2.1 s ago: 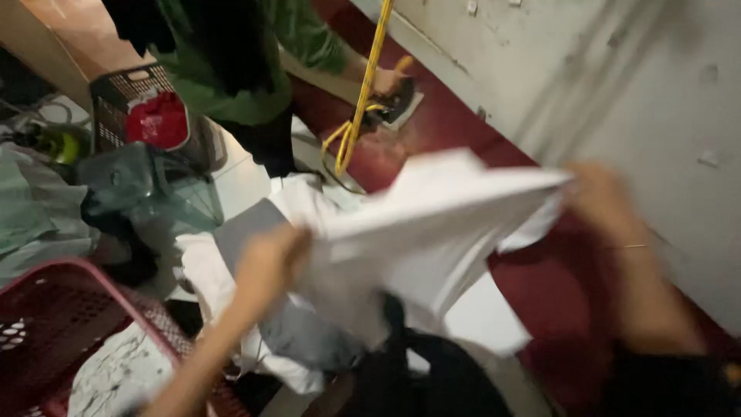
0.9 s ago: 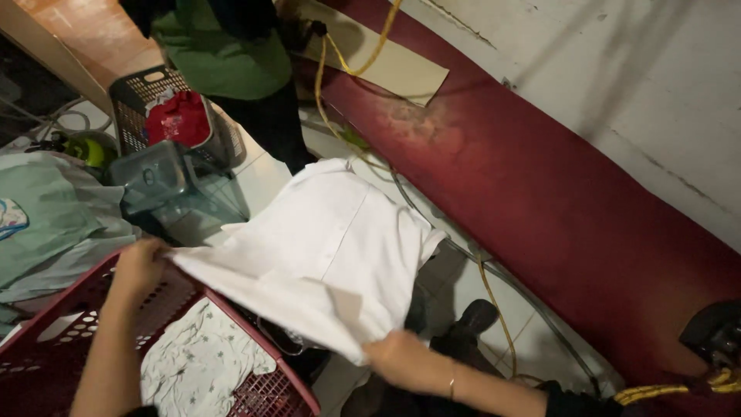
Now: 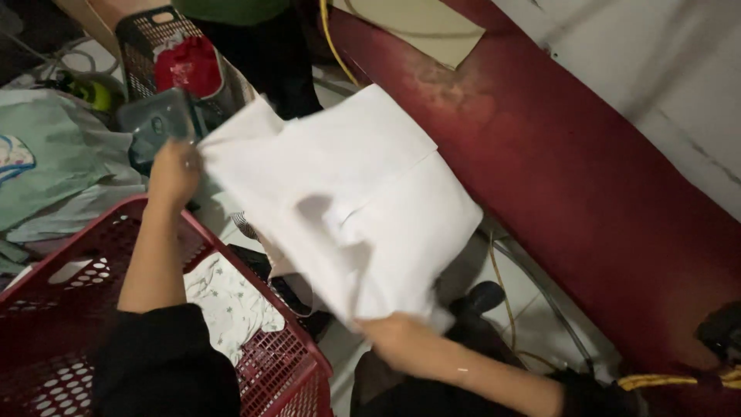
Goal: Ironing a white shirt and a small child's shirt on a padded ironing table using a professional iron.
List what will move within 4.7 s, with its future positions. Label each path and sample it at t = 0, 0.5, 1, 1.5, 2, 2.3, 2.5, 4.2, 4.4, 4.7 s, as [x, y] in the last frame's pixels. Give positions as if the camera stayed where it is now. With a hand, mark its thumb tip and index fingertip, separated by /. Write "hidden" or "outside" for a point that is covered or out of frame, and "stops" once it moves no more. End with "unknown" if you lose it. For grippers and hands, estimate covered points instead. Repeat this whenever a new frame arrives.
plain white shirt: [342, 208] [305, 202] stops
small palm-print child's shirt: [229, 303] [229, 303] [229, 303] [68, 289] outside [613, 306] [717, 262] outside outside outside
left hand: [193, 168]/[198, 162] [150, 265]/[134, 250] [213, 304]/[203, 284] [187, 291]/[183, 289] [147, 205]/[148, 182] [538, 165]/[540, 147] [707, 212]/[703, 197] [639, 213]/[618, 203] outside outside
right hand: [379, 339]/[358, 326] [344, 325]/[331, 304] [307, 296]/[292, 277] [369, 291]/[365, 279] [395, 272]/[390, 264] [645, 282]/[682, 240] outside unknown

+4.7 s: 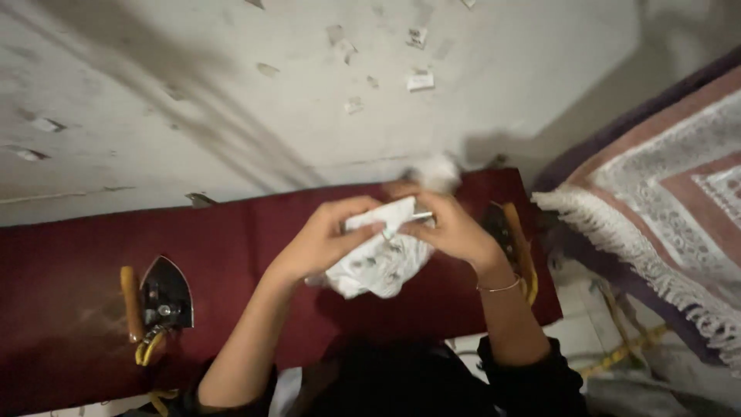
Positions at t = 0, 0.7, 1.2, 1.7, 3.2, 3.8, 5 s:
small palm-print child's shirt: [382, 253] [383, 248] [373, 262] [410, 230] [364, 273] [323, 270] [448, 282]
left hand: [378, 241]/[385, 220] [467, 294]/[453, 281] [342, 208]/[353, 211] [382, 255]/[377, 241] [303, 242]/[308, 248] [325, 247]/[323, 241] [367, 292]/[367, 290]
right hand: [397, 231]/[402, 181] [396, 270]/[384, 256] [412, 272]/[401, 248] [475, 247]/[471, 204] [392, 283]/[392, 277] [391, 336]/[403, 279] [588, 258]/[570, 244]

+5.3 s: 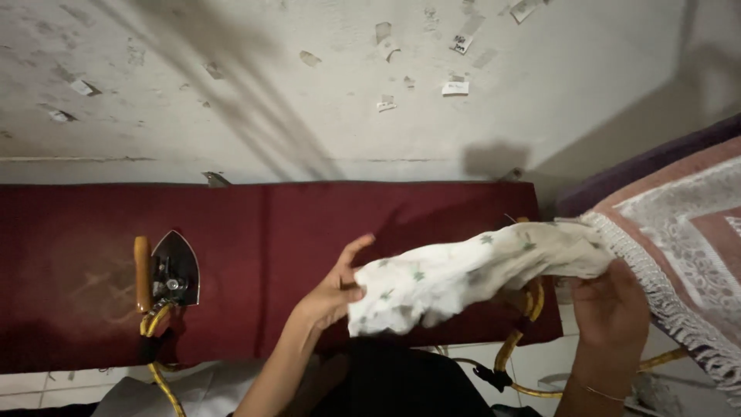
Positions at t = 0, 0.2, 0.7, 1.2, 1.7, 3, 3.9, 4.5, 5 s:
small palm-print child's shirt: [469, 272] [457, 271] [486, 253] [526, 291] [475, 251] [377, 250] [385, 242] [383, 245] [387, 249]
left hand: [369, 296]/[371, 244] [366, 284]/[361, 247] [399, 290]/[391, 268] [436, 301]/[420, 250] [391, 251]/[392, 255] [395, 280]/[388, 273] [393, 267]/[387, 265] [393, 268]/[393, 266] [391, 280]/[390, 271]
right hand: [617, 266]/[601, 253] [586, 269]/[592, 248] [568, 253]/[552, 235] [630, 250]/[609, 252] [543, 246]/[538, 236] [399, 281]/[403, 266] [394, 268]/[400, 268] [398, 268]/[401, 266] [394, 272]/[397, 273]

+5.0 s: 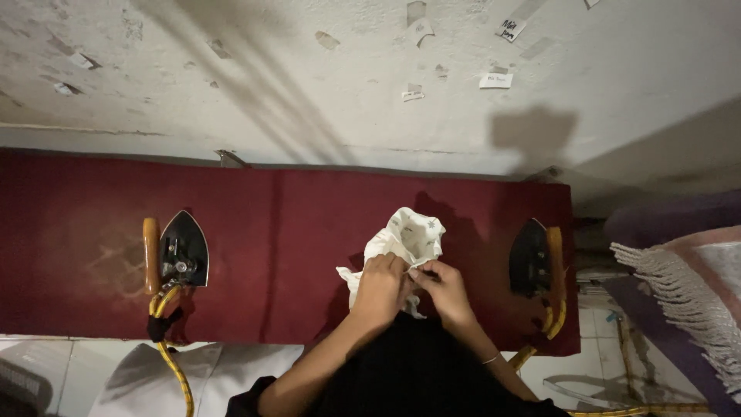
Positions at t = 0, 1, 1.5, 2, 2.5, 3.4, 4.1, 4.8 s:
small palm-print child's shirt: [403, 248] [404, 235] [412, 241] [409, 226] [400, 235] [407, 246] stops
left hand: [405, 281]/[404, 272] [409, 260]/[407, 258] [413, 265]/[413, 265] [416, 249]/[413, 243] [406, 236]/[408, 234] [403, 250]/[402, 236] [409, 249]/[406, 252] [410, 255]/[408, 248]
right hand: [408, 273]/[412, 273] [416, 266]/[417, 261] [423, 264]/[421, 265] [422, 246]/[425, 245] [415, 269]/[422, 256] [458, 245]/[454, 241] [423, 251]/[423, 247] [421, 254]/[419, 249]

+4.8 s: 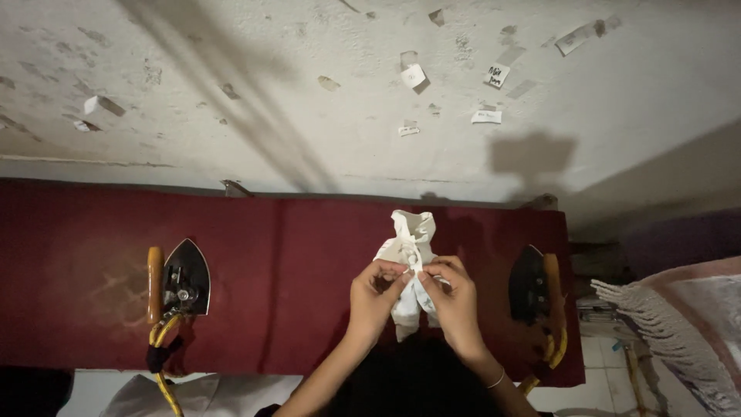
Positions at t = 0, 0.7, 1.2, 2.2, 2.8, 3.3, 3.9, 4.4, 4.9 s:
small palm-print child's shirt: [409, 266] [398, 271] [396, 277] [399, 280] [395, 270] [400, 260] [384, 265] [401, 257] [406, 266]
left hand: [408, 279]/[406, 272] [409, 282]/[407, 281] [404, 292]/[408, 286] [412, 289]/[407, 288] [398, 280]/[388, 263] [400, 278]/[393, 261] [408, 279]/[397, 253] [412, 282]/[403, 243] [412, 258]/[393, 231]
right hand: [419, 279]/[418, 274] [425, 288]/[418, 279] [423, 289]/[415, 284] [414, 287]/[416, 282] [407, 291]/[411, 287] [406, 289]/[412, 285] [417, 288]/[422, 278] [420, 278]/[423, 278] [404, 291]/[422, 281]

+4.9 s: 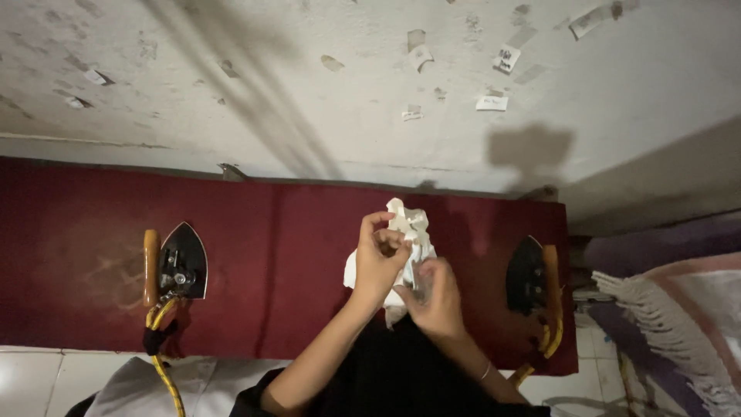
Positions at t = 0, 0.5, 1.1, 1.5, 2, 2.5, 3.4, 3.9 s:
small palm-print child's shirt: [405, 255] [431, 282] [412, 271] [415, 288] [405, 256] [400, 260] [388, 266] [380, 252]
left hand: [411, 247]/[393, 219] [404, 266]/[400, 258] [381, 249]/[382, 241] [395, 263]/[396, 255] [418, 274]/[417, 269] [413, 273]/[412, 268] [409, 280]/[410, 284] [386, 271]/[383, 262]
right hand: [402, 280]/[420, 270] [464, 261]/[454, 259] [476, 273]/[477, 269] [438, 279]/[435, 272] [433, 278]/[429, 272] [434, 277]/[424, 270] [418, 280]/[419, 275] [392, 261]/[391, 261]

